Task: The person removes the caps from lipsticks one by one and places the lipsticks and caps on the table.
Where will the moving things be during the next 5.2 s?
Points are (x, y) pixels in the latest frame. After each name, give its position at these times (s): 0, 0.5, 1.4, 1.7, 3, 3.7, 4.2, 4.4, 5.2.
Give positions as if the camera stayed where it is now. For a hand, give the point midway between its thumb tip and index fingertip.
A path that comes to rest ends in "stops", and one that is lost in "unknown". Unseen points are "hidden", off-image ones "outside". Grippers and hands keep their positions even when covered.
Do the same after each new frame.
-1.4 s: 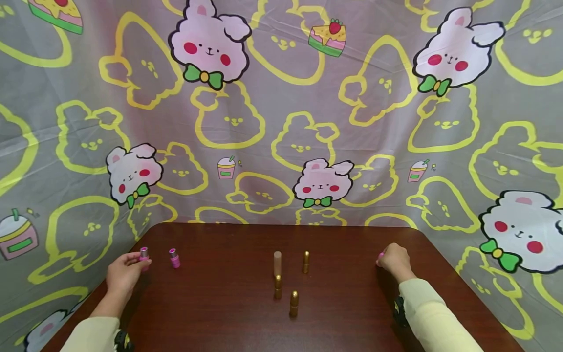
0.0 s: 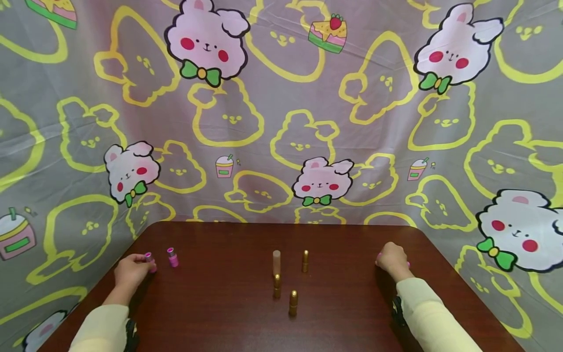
gold lipstick: (305, 263) (305, 263) (305, 263) (305, 263) (305, 263) (305, 264) (305, 264) (304, 263) (313, 251)
gold lipstick cap: (305, 256) (305, 256) (305, 256) (305, 256) (305, 256) (305, 255) (305, 255) (305, 254) (316, 244)
right hand: (381, 262) (382, 262) (378, 255) (366, 244) (308, 256) (304, 259) (303, 259) (304, 257) (313, 248)

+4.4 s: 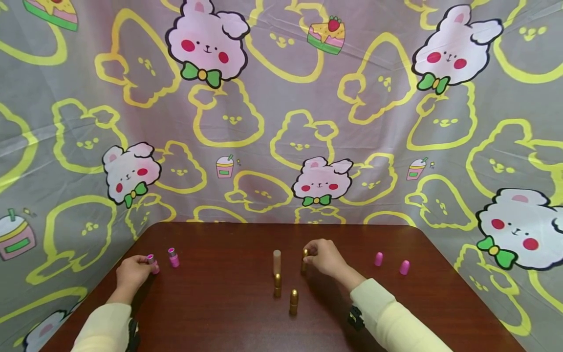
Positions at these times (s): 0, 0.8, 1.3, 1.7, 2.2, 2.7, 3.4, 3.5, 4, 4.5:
gold lipstick: (304, 263) (313, 251) (315, 238) (315, 228) (315, 216) (312, 210) (311, 204) (311, 202) (308, 200) (303, 201)
gold lipstick cap: (305, 254) (315, 244) (319, 233) (323, 223) (325, 212) (325, 207) (324, 202) (324, 201) (321, 199) (316, 200)
left hand: (151, 266) (148, 264) (145, 250) (156, 236) (185, 221) (217, 211) (254, 207) (257, 208) (270, 205) (284, 203)
right hand: (304, 257) (313, 247) (317, 236) (321, 223) (323, 214) (323, 209) (321, 203) (322, 203) (321, 202) (316, 201)

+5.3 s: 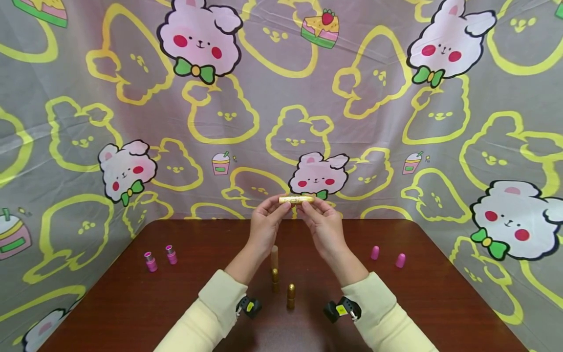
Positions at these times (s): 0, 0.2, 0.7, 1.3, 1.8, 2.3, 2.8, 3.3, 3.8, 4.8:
gold lipstick: (293, 199) (292, 200) (291, 201) (279, 199) (268, 200) (257, 203) (247, 205) (235, 209) (222, 211) (193, 218)
gold lipstick cap: (306, 198) (305, 200) (304, 201) (316, 197) (320, 198) (328, 202) (335, 204) (346, 206) (361, 210) (377, 217)
left hand: (288, 200) (287, 200) (287, 202) (273, 201) (263, 202) (252, 206) (243, 208) (231, 208) (220, 208) (191, 220)
right hand: (303, 200) (303, 200) (303, 201) (315, 198) (319, 200) (326, 202) (335, 205) (345, 207) (357, 211) (374, 217)

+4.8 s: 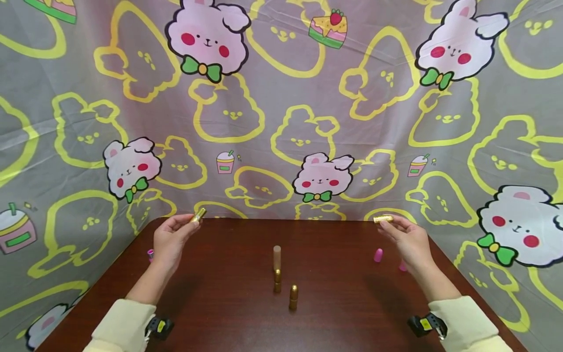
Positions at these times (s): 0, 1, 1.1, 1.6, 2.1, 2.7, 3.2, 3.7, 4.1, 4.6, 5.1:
gold lipstick: (197, 217) (178, 229) (176, 230) (170, 237) (163, 245) (155, 255) (148, 261) (146, 264) (146, 267) stops
gold lipstick cap: (383, 219) (391, 235) (391, 238) (392, 246) (390, 254) (388, 262) (389, 265) stops
left hand: (195, 218) (178, 226) (176, 227) (169, 234) (162, 245) (152, 255) (145, 259) (141, 261) (142, 265) stops
right hand: (380, 219) (391, 239) (392, 241) (393, 251) (391, 259) (389, 268) stops

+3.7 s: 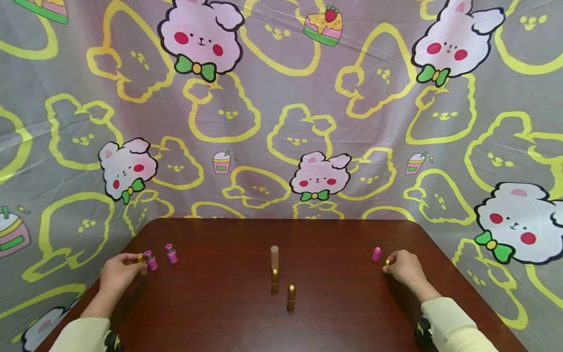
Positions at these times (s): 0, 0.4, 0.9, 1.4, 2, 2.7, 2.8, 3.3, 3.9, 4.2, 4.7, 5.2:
right hand: (388, 271) (387, 271) (387, 271) (386, 270) (388, 264) (346, 257) (339, 259) (313, 273) (294, 290) (289, 294) stops

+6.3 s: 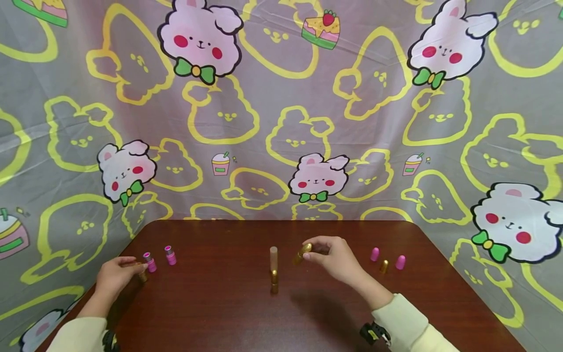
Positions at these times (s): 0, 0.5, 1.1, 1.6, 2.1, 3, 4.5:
gold lipstick: (302, 254) (304, 239) (307, 224) (309, 214) (310, 208) (302, 206) (295, 211)
left hand: (137, 263) (137, 250) (161, 234) (190, 221) (220, 214) (266, 211) (289, 213)
right hand: (303, 254) (306, 238) (313, 223) (314, 215) (315, 208) (309, 207) (302, 211)

